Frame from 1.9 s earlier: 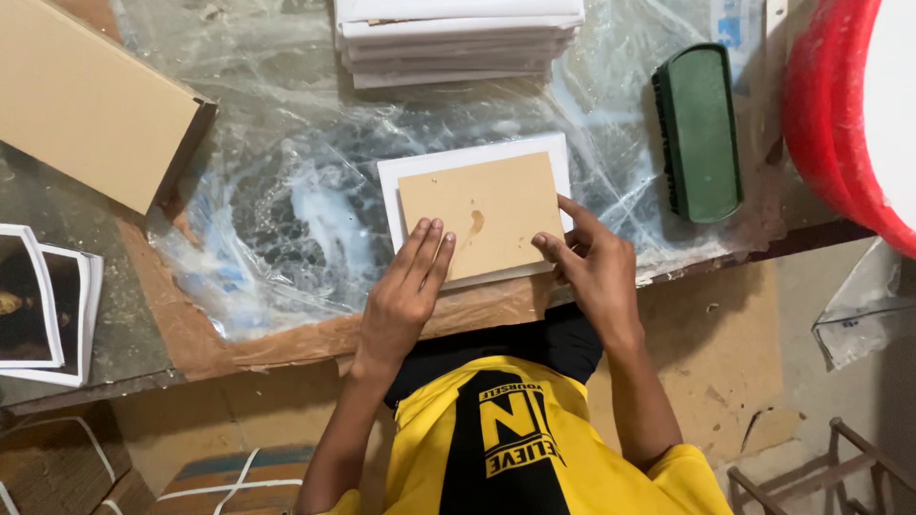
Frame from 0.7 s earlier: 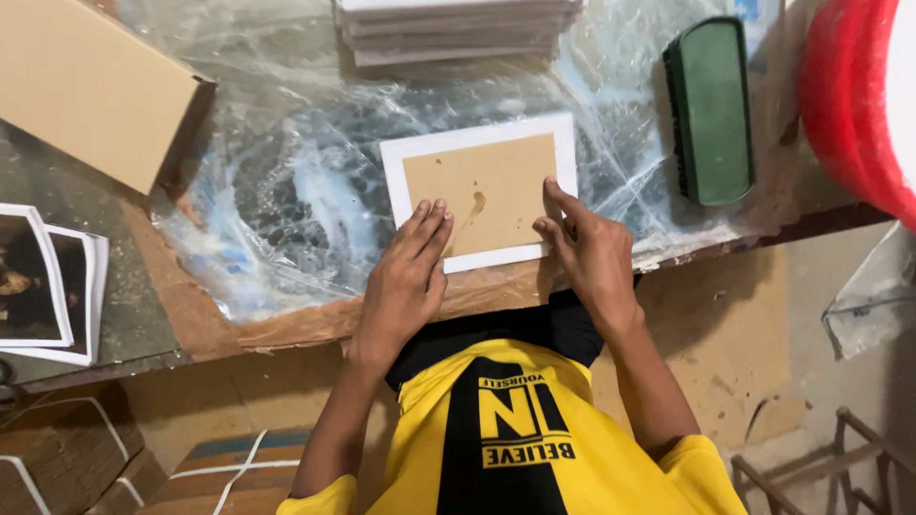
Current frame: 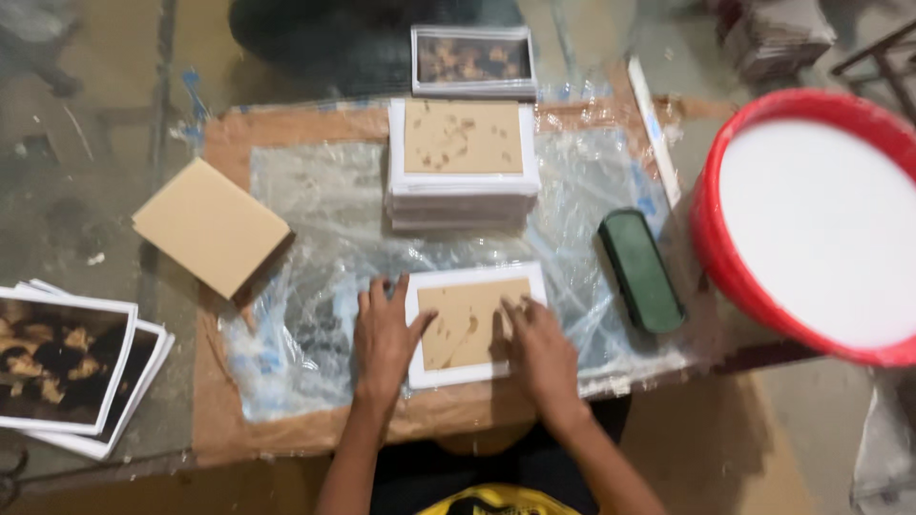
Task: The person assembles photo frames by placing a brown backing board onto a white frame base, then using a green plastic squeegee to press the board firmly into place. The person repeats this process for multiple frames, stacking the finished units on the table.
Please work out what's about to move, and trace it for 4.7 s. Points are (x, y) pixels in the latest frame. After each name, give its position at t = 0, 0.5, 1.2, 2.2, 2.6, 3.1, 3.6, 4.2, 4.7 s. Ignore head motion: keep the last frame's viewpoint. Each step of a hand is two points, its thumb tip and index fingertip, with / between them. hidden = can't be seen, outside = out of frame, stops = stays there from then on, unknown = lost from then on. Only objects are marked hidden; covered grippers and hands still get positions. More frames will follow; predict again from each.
green brush: (641, 272) (641, 272) (641, 272) (641, 272) (641, 272) (641, 272) (641, 272) (657, 234) (653, 230)
brown backing board: (474, 322) (477, 306) (475, 299) (481, 299) (483, 307) (455, 277) (458, 70) (475, 85) (475, 85)
white paper sheet: (477, 323) (477, 323) (477, 323) (482, 298) (489, 308) (453, 276) (462, 72) (476, 90) (476, 90)
left hand: (434, 314)/(405, 276) (432, 294)/(399, 257) (389, 259)/(387, 251) (412, 265)/(401, 260) (451, 337)/(420, 269) (412, 297)/(380, 246) (412, 87)/(389, 37) (428, 332)/(412, 262) (420, 325)/(407, 260)
right hand: (503, 340)/(505, 299) (490, 333)/(500, 293) (487, 327)/(499, 291) (494, 325)/(505, 287) (489, 326)/(506, 291) (565, 362)/(570, 341) (612, 354)/(615, 329) (632, 264)/(671, 242) (632, 264)/(669, 245)

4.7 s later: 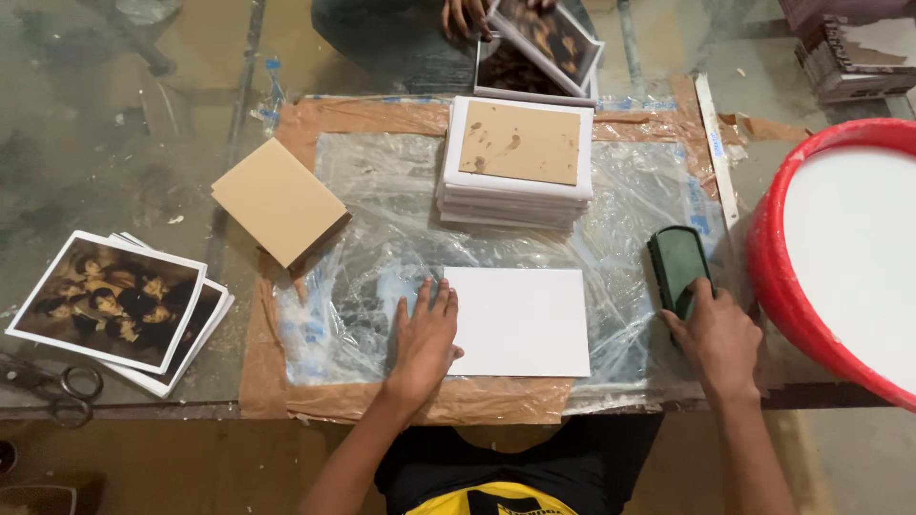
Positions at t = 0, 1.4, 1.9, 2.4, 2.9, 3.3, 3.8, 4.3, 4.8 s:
green brush: (684, 283) (905, 294) (792, 229) (659, 262) (705, 285) (494, 286) (608, 304) (585, 270) (688, 320)
left hand: (457, 353)/(451, 290) (350, 253)/(189, 191) (472, 359)/(460, 292) (486, 359)/(468, 292) (473, 372)/(456, 303) (460, 353)/(457, 293) (619, 430)/(617, 371) (546, 476)/(537, 396) (269, 310)/(181, 260)
right hand: (663, 313)/(699, 297) (868, 306)/(914, 285) (748, 264)/(796, 213) (633, 299)/(655, 258) (678, 313)/(711, 281) (473, 335)/(493, 280) (569, 341)/(607, 295) (559, 311)/(589, 271) (728, 292)/(756, 264)

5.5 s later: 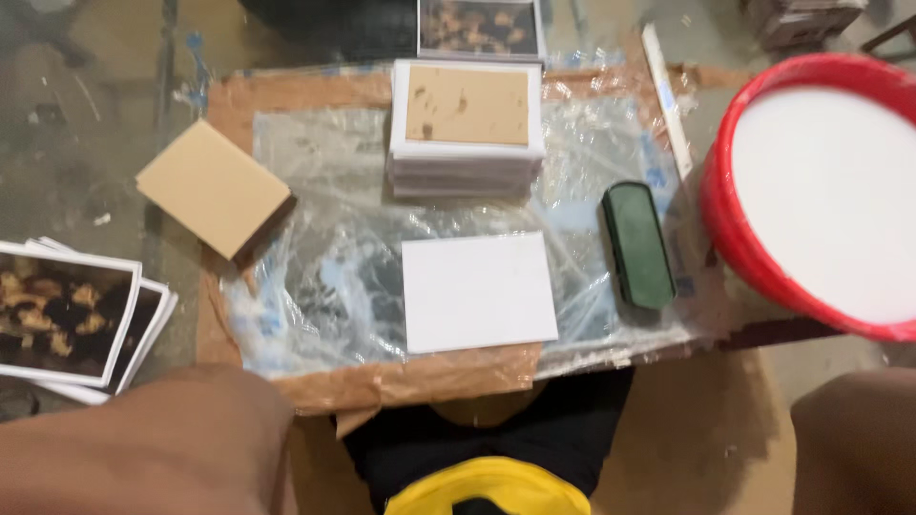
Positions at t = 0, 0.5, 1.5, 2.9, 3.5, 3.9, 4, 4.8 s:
brown backing board: (213, 187) (213, 187) (238, 163) (504, 268) (491, 262) (488, 264) (486, 263) (488, 276)
left hand: (164, 321)/(6, 299) (238, 215)/(65, 158) (308, 203)/(270, 177) (451, 290)/(464, 270) (448, 324)/(463, 291) (447, 320)/(463, 294) (447, 321)/(463, 294) (449, 276)/(417, 238)
right hand: (646, 178)/(655, 135) (751, 48)/outside (590, 213)/(651, 158) (564, 300)/(572, 254) (543, 282)/(542, 253) (552, 292)/(535, 254) (555, 297)/(533, 254) (512, 299)/(506, 267)

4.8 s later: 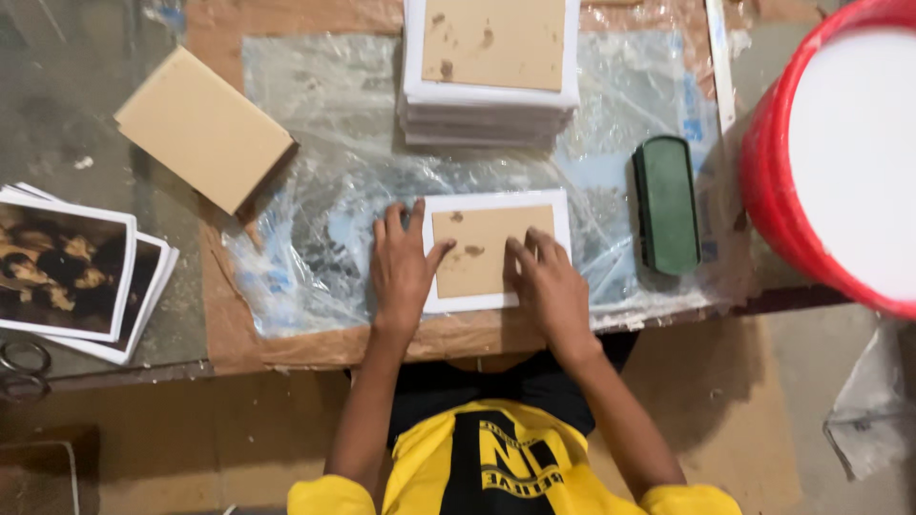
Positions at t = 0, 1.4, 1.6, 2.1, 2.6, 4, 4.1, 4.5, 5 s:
green brush: (666, 206) (666, 206) (666, 206) (666, 206) (666, 206) (618, 219) (552, 220) (474, 199) (677, 196)
brown backing board: (494, 250) (498, 253) (497, 252) (459, 167) (489, 32) (490, 48) stops
white paper sheet: (494, 250) (502, 253) (500, 254) (461, 171) (493, 35) (481, 59) stops
left hand: (451, 243)/(418, 199) (465, 275)/(436, 218) (464, 284)/(430, 227) (417, 214)/(373, 145) (435, 52)/outside (562, 312)/(569, 267) (588, 322)/(588, 277) (550, 348)/(544, 298) (291, 129)/(265, 145)
right hand: (516, 271)/(513, 238) (512, 274)/(518, 241) (518, 279)/(525, 251) (639, 318)/(655, 291) (652, 331)/(671, 303) (593, 251)/(637, 195) (518, 260)/(559, 198) (468, 253)/(477, 185) (604, 270)/(620, 239)

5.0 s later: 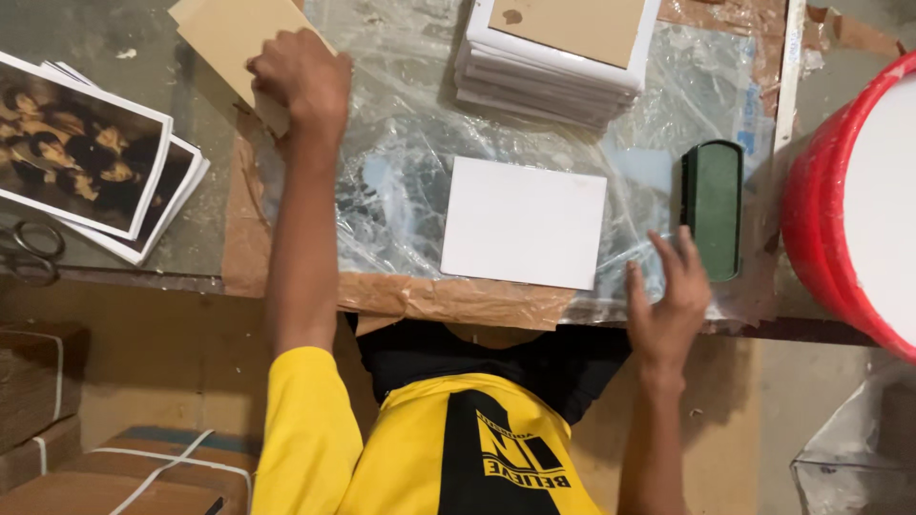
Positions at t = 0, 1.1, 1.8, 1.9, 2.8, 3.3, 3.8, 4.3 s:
brown backing board: (255, 46) (530, 217) (532, 220) (532, 221) (527, 225) (529, 224) (512, 217) (572, 7)
white paper sheet: (522, 223) (522, 223) (522, 223) (522, 223) (528, 223) (529, 223) (512, 217) (572, 15)
left hand: (336, 57)/(306, 68) (472, 271)/(498, 243) (469, 273)/(497, 248) (477, 265)/(491, 241) (481, 207)/(456, 173) (466, 185)/(454, 174) (468, 244)/(435, 183) (511, 4)/outside
right hand: (630, 267)/(654, 239) (586, 267)/(588, 241) (586, 268)/(588, 246) (588, 269)/(588, 249) (538, 265)/(538, 233) (533, 262)/(538, 231) (568, 275)/(573, 251) (659, 302)/(667, 280)

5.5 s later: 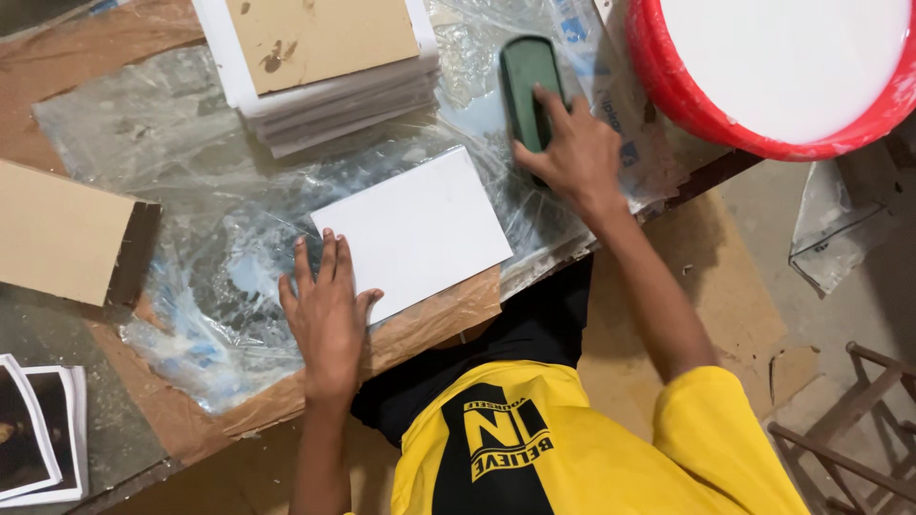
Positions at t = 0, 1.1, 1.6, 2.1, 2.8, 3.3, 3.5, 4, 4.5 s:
green brush: (537, 107) (327, 263) (587, 176) (588, 170) (596, 156) (523, 115) stops
left hand: (380, 295)/(337, 239) (534, 297)/(534, 259) (382, 336)/(366, 295) (379, 302)/(370, 268) (126, 309)/(77, 289) (169, 320)/(129, 298) (171, 320)/(140, 295) (183, 321)/(164, 293) (175, 326)/(159, 295)
right hand: (517, 147)/(545, 88) (320, 321)/(314, 249) (567, 195)/(601, 157) (571, 182)/(603, 147) (581, 179)/(610, 132) (677, 174)/(683, 159) (652, 200)/(655, 199) (645, 199)/(648, 206) (660, 202)/(661, 201)

